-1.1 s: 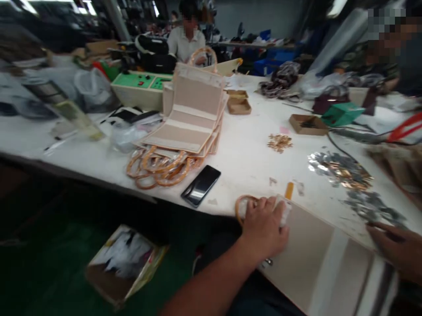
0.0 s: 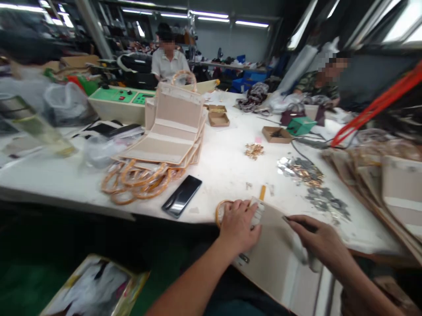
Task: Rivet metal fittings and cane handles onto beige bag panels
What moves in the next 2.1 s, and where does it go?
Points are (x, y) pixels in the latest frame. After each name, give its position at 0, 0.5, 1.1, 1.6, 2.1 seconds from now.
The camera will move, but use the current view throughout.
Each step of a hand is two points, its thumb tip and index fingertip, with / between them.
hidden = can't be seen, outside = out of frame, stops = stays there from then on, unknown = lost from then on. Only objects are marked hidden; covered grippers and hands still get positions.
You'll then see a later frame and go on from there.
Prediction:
beige bag panel with cane handle: (278, 259) (284, 255) (280, 255) (281, 254) (285, 253)
small metal fitting plate: (287, 219) (270, 213) (261, 204) (261, 203) (264, 200)
left hand: (262, 225)/(260, 205) (257, 220)/(259, 202) (257, 218)/(259, 201) (256, 212)/(257, 202) (259, 203)/(262, 202)
right hand: (291, 223)/(289, 222) (276, 214)/(270, 215) (268, 207)/(261, 205) stops

